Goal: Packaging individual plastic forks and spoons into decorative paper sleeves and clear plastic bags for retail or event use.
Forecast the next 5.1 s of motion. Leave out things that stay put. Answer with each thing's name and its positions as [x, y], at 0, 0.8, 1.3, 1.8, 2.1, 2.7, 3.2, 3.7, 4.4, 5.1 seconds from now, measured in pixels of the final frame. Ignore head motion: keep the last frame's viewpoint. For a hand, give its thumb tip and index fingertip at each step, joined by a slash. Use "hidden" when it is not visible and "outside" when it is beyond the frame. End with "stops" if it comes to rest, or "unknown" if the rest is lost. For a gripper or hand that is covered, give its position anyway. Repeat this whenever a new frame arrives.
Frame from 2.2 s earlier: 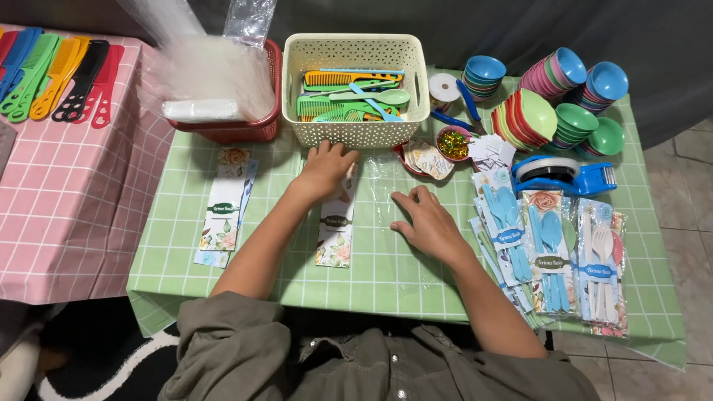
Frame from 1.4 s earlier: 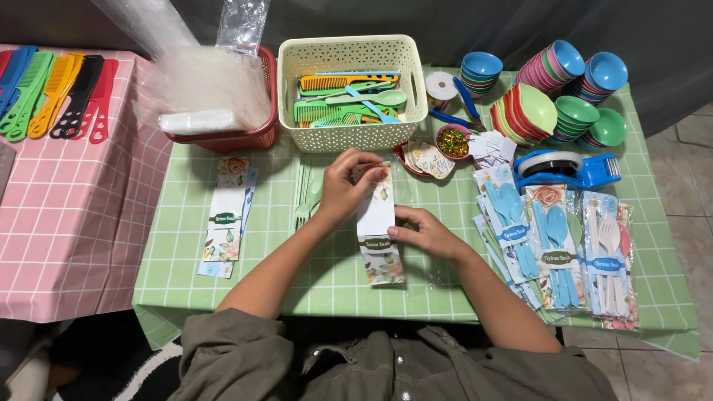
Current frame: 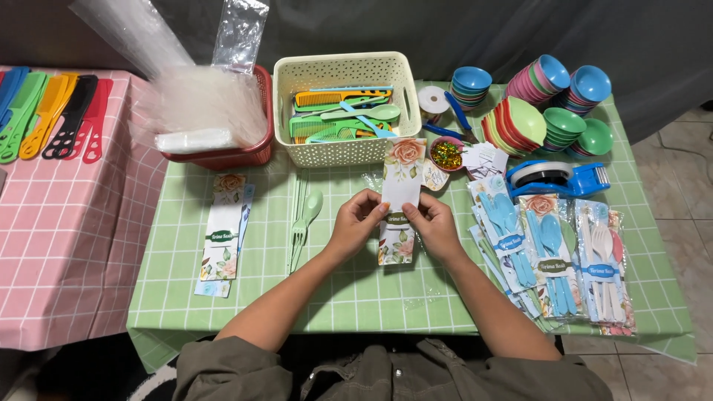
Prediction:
floral paper sleeve card: [400, 202] [396, 205] [389, 204] [402, 193] [380, 210] [480, 152] [480, 143] [433, 210] [411, 239] [411, 239]
left hand: [387, 204]/[385, 207] [364, 190]/[355, 184] [365, 208]/[362, 189] [362, 190]/[370, 184] [359, 189]/[344, 175] [374, 196]/[354, 162] [382, 204]/[369, 173] [375, 201]/[369, 185] [390, 213]/[382, 196] [386, 211]/[389, 216]
right hand: [400, 201]/[401, 210] [398, 220]/[399, 213] [394, 214]/[393, 209] [404, 207]/[402, 205] [386, 225]/[390, 226] [456, 176]/[465, 171] [441, 162]/[455, 153] [442, 235]/[454, 198] [390, 198]/[390, 198] [420, 133]/[420, 132]

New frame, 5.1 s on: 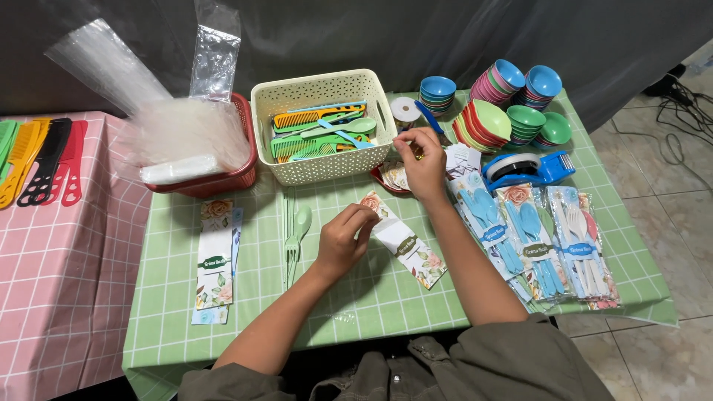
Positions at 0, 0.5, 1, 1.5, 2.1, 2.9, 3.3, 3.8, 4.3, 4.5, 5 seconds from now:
floral paper sleeve card: [402, 241] [402, 241] [402, 241] [410, 242] [462, 182] [412, 159] [412, 164] [385, 171] [399, 156] [390, 147] [374, 178]
left hand: [374, 217]/[377, 221] [377, 220]/[378, 223] [363, 206]/[363, 201] [345, 198]/[341, 199] [349, 193]/[346, 198] [357, 200]/[352, 203] [355, 197]/[345, 199] [350, 196]/[341, 196] [356, 202]/[341, 167] [355, 201]/[347, 170] [362, 206]/[360, 187]
right hand: [397, 140]/[396, 139] [383, 138]/[389, 140] [401, 158]/[398, 148] [407, 259]/[414, 222] [447, 187]/[453, 169] [374, 172]/[389, 156] [376, 174]/[391, 159] [369, 195]/[376, 180] [375, 184]/[384, 172] [386, 161]/[385, 159] [368, 183]/[376, 177]

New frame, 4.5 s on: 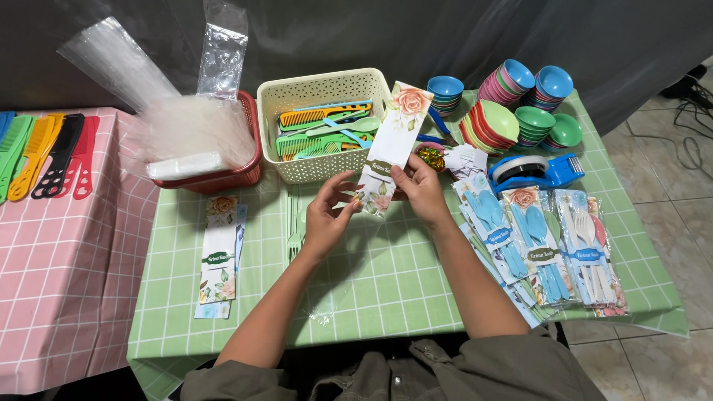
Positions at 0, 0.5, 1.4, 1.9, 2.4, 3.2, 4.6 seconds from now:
floral paper sleeve card: [392, 148] [376, 179] [358, 204] [356, 220] [389, 233] [368, 201] [351, 213]
green plastic fork: [294, 232] [294, 232] [294, 232] hidden hidden hidden [448, 163]
left hand: [357, 202]/[349, 170] [364, 207]/[362, 188] [353, 199]/[338, 182] [334, 187]/[324, 178] [308, 247]/[303, 210] [338, 193]/[350, 181] [359, 206]/[334, 175]
right hand: [389, 162]/[388, 160] [370, 184]/[378, 177] [368, 196]/[370, 189] [362, 205]/[360, 185] [395, 217]/[388, 201] [376, 191]/[386, 171] [473, 152]/[464, 142]

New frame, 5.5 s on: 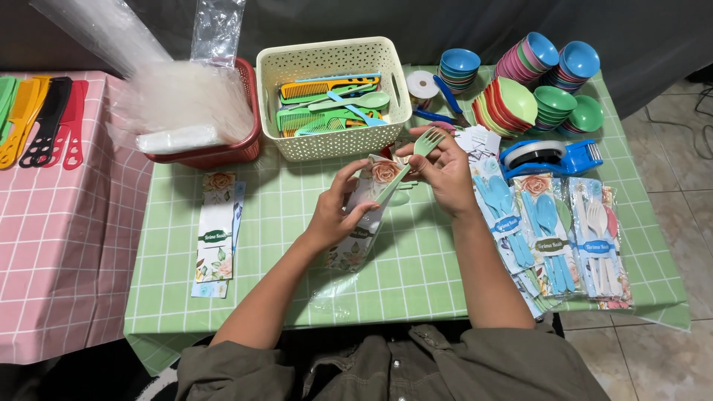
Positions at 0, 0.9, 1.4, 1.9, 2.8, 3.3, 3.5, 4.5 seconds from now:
floral paper sleeve card: [363, 214] [384, 188] [382, 187] [386, 182] [339, 144] [349, 150] [354, 156] [390, 184]
green plastic fork: [405, 169] [409, 170] [400, 170] [398, 178] [346, 155] [354, 159] [359, 164] [392, 195]
green plastic spoon: hidden hidden hidden hidden [389, 198] [380, 204] [383, 195] [463, 142]
left hand: [377, 203]/[365, 161] [366, 217]/[379, 181] [369, 216]/[376, 175] [373, 216]/[381, 169] [341, 186]/[328, 142] [347, 187]/[339, 147] [351, 191]/[345, 150] [367, 217]/[379, 179]
right hand: [409, 154]/[414, 130] [425, 137]/[422, 126] [422, 138]/[428, 129] [419, 138]/[421, 131] [407, 211]/[404, 184] [397, 217]/[395, 198] [393, 208]/[389, 190] [509, 120]/[493, 126]

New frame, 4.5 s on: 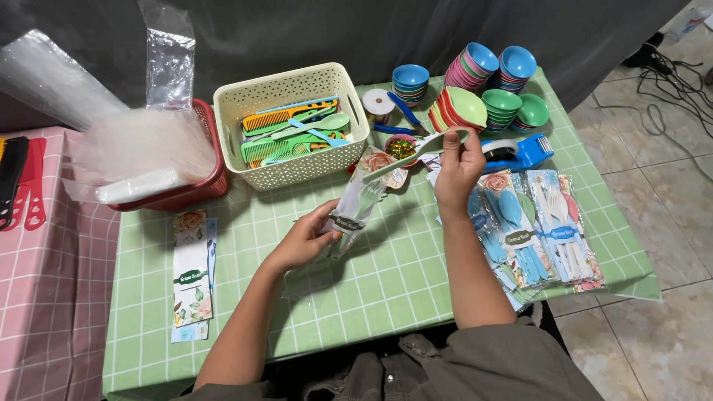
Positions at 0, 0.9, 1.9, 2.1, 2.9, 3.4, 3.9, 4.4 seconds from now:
floral paper sleeve card: [356, 203] [353, 207] [351, 202] [344, 196] [300, 174] [316, 178] [349, 205] [356, 218]
green plastic fork: [360, 213] [358, 214] [355, 210] [350, 204] [311, 187] [326, 189] [349, 216] [357, 226]
green plastic spoon: [417, 155] [357, 188] [349, 198] [340, 198] [298, 175] [315, 179] [345, 210] [352, 221]
green plastic chopstick: hidden hidden hidden hidden [345, 208] [373, 172] [455, 158] [394, 171]
left hand: [339, 237]/[346, 199] [344, 236]/[348, 196] [340, 225]/[343, 194] [335, 218]/[335, 189] [309, 198]/[294, 173] [318, 205]/[305, 176] [334, 230]/[338, 195] [341, 241]/[349, 209]
right hand: [454, 130]/[442, 137] [364, 167]/[366, 149] [363, 169]/[362, 157] [366, 166]/[361, 157] [370, 212]/[371, 206] [374, 185]/[369, 180] [516, 152]/[470, 153] [432, 138]/[404, 157]

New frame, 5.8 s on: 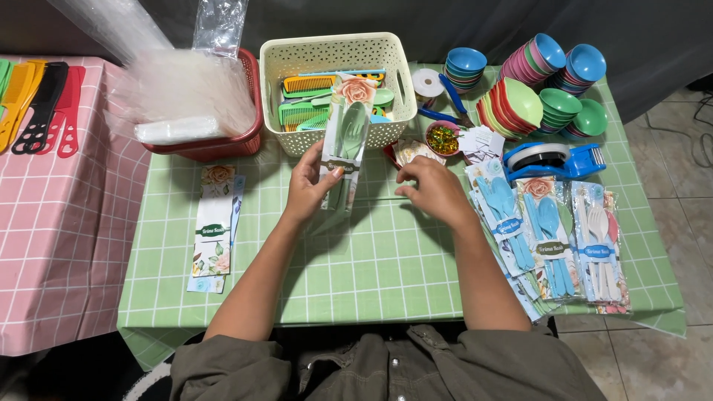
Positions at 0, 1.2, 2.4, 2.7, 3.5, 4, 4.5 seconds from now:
floral paper sleeve card: [346, 143] [357, 150] [361, 154] [359, 153] [352, 151] [344, 162] [345, 172]
green plastic spoon: [345, 145] [357, 150] [363, 154] [361, 154] [355, 151] [348, 163] [347, 171]
green plastic chopstick: [373, 199] [393, 98] [343, 94] [343, 113] [332, 139] [323, 154] [334, 170]
left hand: [344, 172]/[332, 138] [354, 177]/[344, 145] [354, 181]/[348, 148] [352, 180]/[342, 145] [351, 178]/[337, 141] [345, 174]/[328, 135] [344, 174]/[328, 134]
right hand: [401, 194]/[400, 187] [437, 49]/[435, 64] [348, 52]/[347, 42] [353, 63]/[344, 63] [357, 84]/[348, 81] [339, 99]/[338, 101] [348, 114]/[347, 109]

